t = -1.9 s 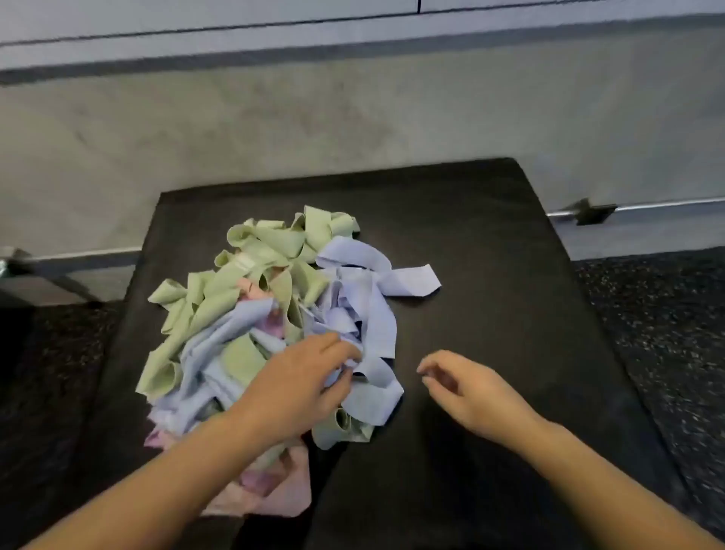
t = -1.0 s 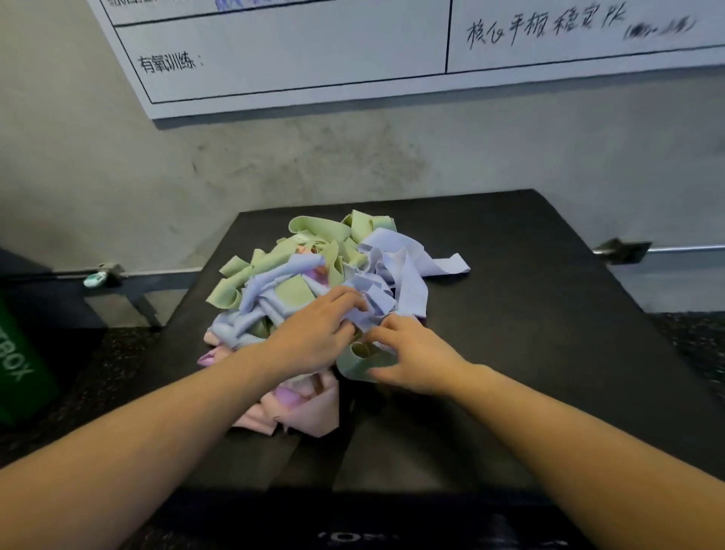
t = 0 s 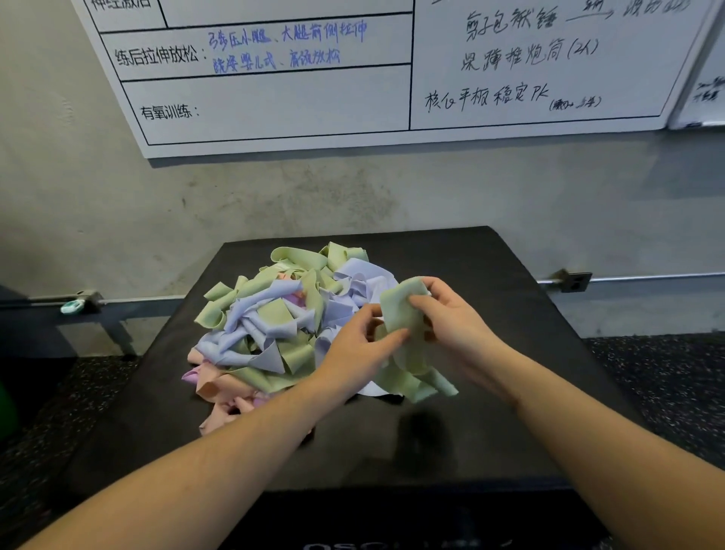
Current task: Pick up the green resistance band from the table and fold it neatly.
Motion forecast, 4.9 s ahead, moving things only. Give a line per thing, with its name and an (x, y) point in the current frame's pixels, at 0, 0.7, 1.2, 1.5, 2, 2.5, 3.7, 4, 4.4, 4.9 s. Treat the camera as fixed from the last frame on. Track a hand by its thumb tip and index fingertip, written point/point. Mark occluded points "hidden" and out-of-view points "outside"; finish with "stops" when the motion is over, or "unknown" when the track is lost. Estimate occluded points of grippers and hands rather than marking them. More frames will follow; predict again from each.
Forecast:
green resistance band: (408, 340) (394, 327) (411, 363) (434, 380) (427, 391) (427, 372) (460, 368) (460, 355) (458, 353) (444, 339)
left hand: (409, 329)/(400, 315) (390, 310)/(388, 310) (395, 317)/(373, 332) (386, 322)/(370, 333) (378, 331)/(360, 331) (379, 331)/(378, 327) (462, 331)/(470, 334) (432, 299)/(441, 301) (388, 290)/(377, 284) (381, 297)/(378, 287)
right hand: (412, 295)/(399, 287) (412, 381)/(417, 327) (447, 348)/(450, 352) (455, 359)/(438, 342) (462, 383)/(451, 364) (493, 383)/(480, 387) (477, 308)/(475, 296) (474, 350)/(454, 353) (512, 344)/(477, 355) (497, 380)/(491, 374)

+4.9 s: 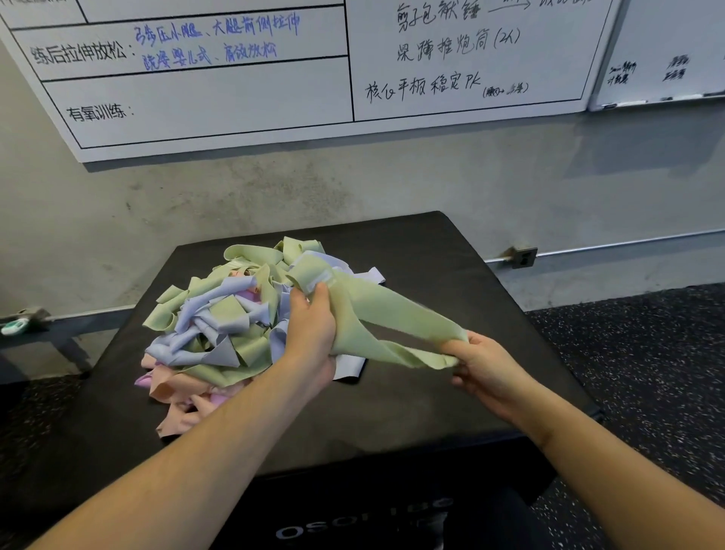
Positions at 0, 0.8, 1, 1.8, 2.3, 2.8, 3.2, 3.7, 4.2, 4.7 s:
green resistance band: (379, 315) (376, 320) (383, 309) (434, 310) (484, 332) (476, 333) (480, 338) (449, 330) stops
left hand: (320, 282)/(318, 273) (317, 275)/(320, 271) (326, 262)/(329, 258) (378, 264)/(370, 258) (445, 278)/(441, 274) (443, 288)/(442, 275) (444, 293)/(443, 282) (343, 336)/(348, 334) (207, 386)/(215, 379) (224, 378)/(237, 347)
right hand: (433, 348)/(427, 344) (445, 339)/(439, 336) (448, 352)/(452, 349) (499, 361)/(490, 363) (540, 408)/(515, 386) (507, 393)/(496, 390) (506, 385)/(494, 375) (444, 400)/(435, 397) (321, 401)/(307, 386) (255, 364)/(242, 344)

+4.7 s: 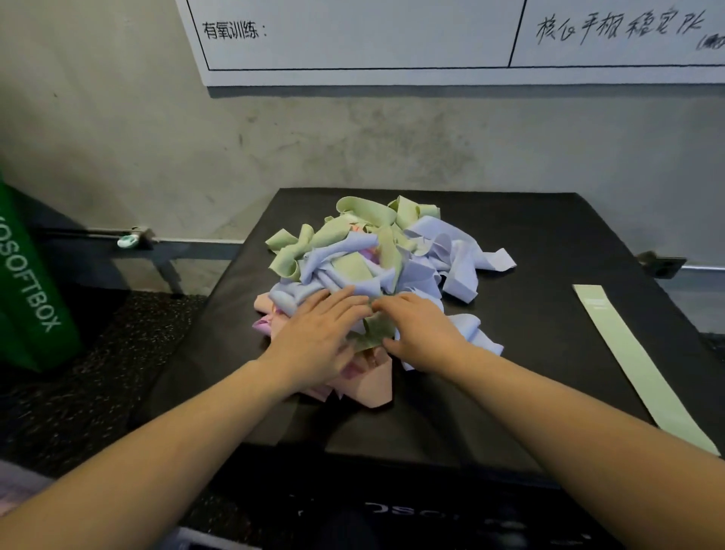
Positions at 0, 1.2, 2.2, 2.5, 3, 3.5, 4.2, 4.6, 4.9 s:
green resistance band: (374, 329) (381, 319) (515, 297) (575, 358) (624, 432) outside outside outside outside
left hand: (351, 345)/(366, 313) (345, 294)/(338, 292) (507, 305)/(489, 256) (516, 318)/(529, 308) (555, 349)/(554, 317) (631, 411)/(629, 382) (707, 406)/outside (686, 506)/(685, 507) (624, 492)/(623, 467)
right hand: (382, 336)/(370, 310) (403, 314)/(429, 331) (524, 286)/(524, 277) (602, 327)/(613, 333) outside outside outside outside outside

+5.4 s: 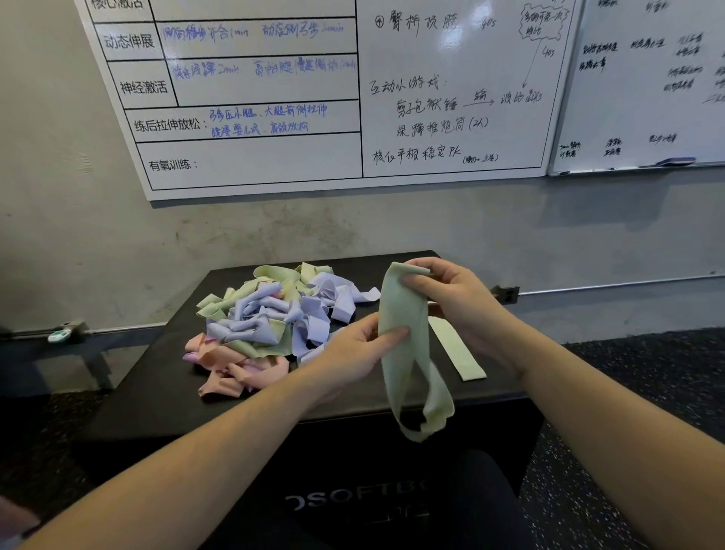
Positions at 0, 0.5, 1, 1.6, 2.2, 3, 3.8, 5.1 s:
green resistance band: (408, 340) (373, 343) (363, 341) (364, 331) (384, 326) (445, 320) (447, 344) (433, 325)
left hand: (407, 325)/(408, 318) (352, 290)/(354, 285) (333, 297)/(327, 290) (328, 302)/(322, 304) (358, 307)/(349, 298) (423, 298)/(420, 292) (428, 308)/(423, 295) (269, 347)/(278, 334)
right hand: (405, 276)/(397, 272) (394, 352)/(398, 358) (408, 361)/(424, 359) (421, 337)/(429, 322) (447, 364)/(430, 344) (492, 357)/(486, 352) (471, 378)/(465, 373) (331, 342)/(321, 341)

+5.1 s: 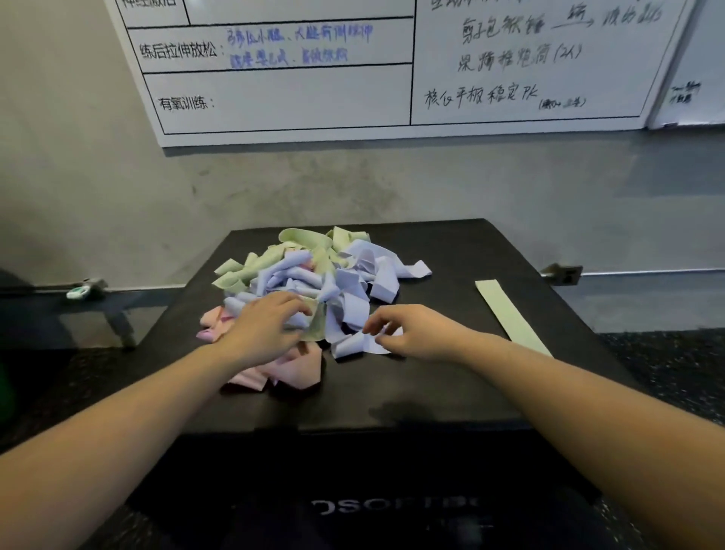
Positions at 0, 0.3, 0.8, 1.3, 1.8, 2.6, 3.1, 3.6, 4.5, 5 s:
green resistance band: (315, 321) (315, 321) (304, 329) (312, 307) (378, 294) (408, 329) (441, 327) (448, 338) (493, 349) (476, 295)
left hand: (298, 334)/(309, 317) (292, 331)/(294, 327) (273, 337)/(270, 334) (271, 319)/(266, 317) (283, 315)/(279, 305) (429, 285)/(430, 277) (446, 279)/(464, 270) (505, 281)/(484, 270) (500, 233)/(523, 229) (457, 218)/(468, 198)
right hand: (380, 336)/(365, 333) (334, 329)/(311, 321) (305, 321)/(311, 324) (329, 276)/(342, 289) (404, 268)/(412, 264) (424, 262)/(422, 243) (482, 273)/(469, 250) (500, 276)/(495, 259) (505, 264)/(525, 202) (505, 324)/(496, 326)

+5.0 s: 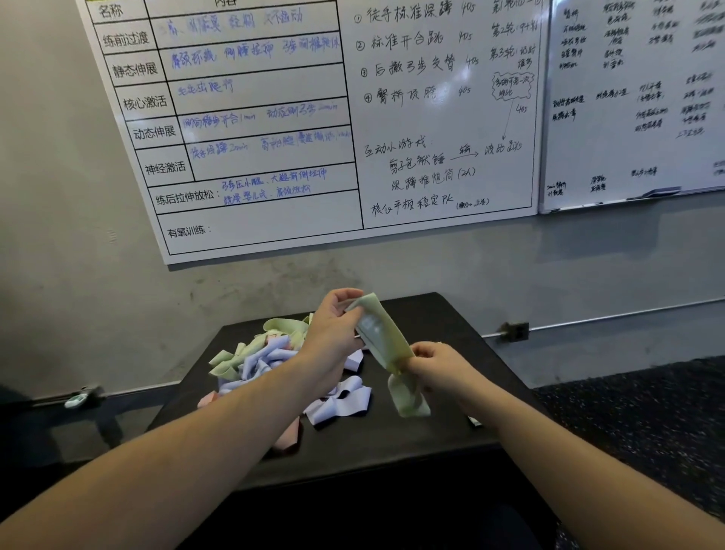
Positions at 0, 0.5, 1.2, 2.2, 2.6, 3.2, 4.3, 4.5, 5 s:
green resistance band: (391, 352) (372, 363) (360, 345) (392, 357) (397, 367) (413, 365) (455, 365) (458, 364) (458, 380)
left hand: (361, 306)/(363, 295) (344, 320)/(347, 307) (310, 300)/(310, 291) (334, 332)/(335, 326) (329, 344)/(338, 336) (353, 340)/(356, 336) (403, 337)/(416, 326) (410, 337)/(421, 325) (437, 336)/(437, 331)
right hand: (405, 367)/(399, 369) (406, 350)/(396, 339) (413, 384)/(407, 379) (451, 385)/(449, 391) (456, 382)/(443, 381) (479, 385)/(488, 380) (504, 410)/(494, 385) (499, 399)/(494, 395) (480, 418)/(476, 417)

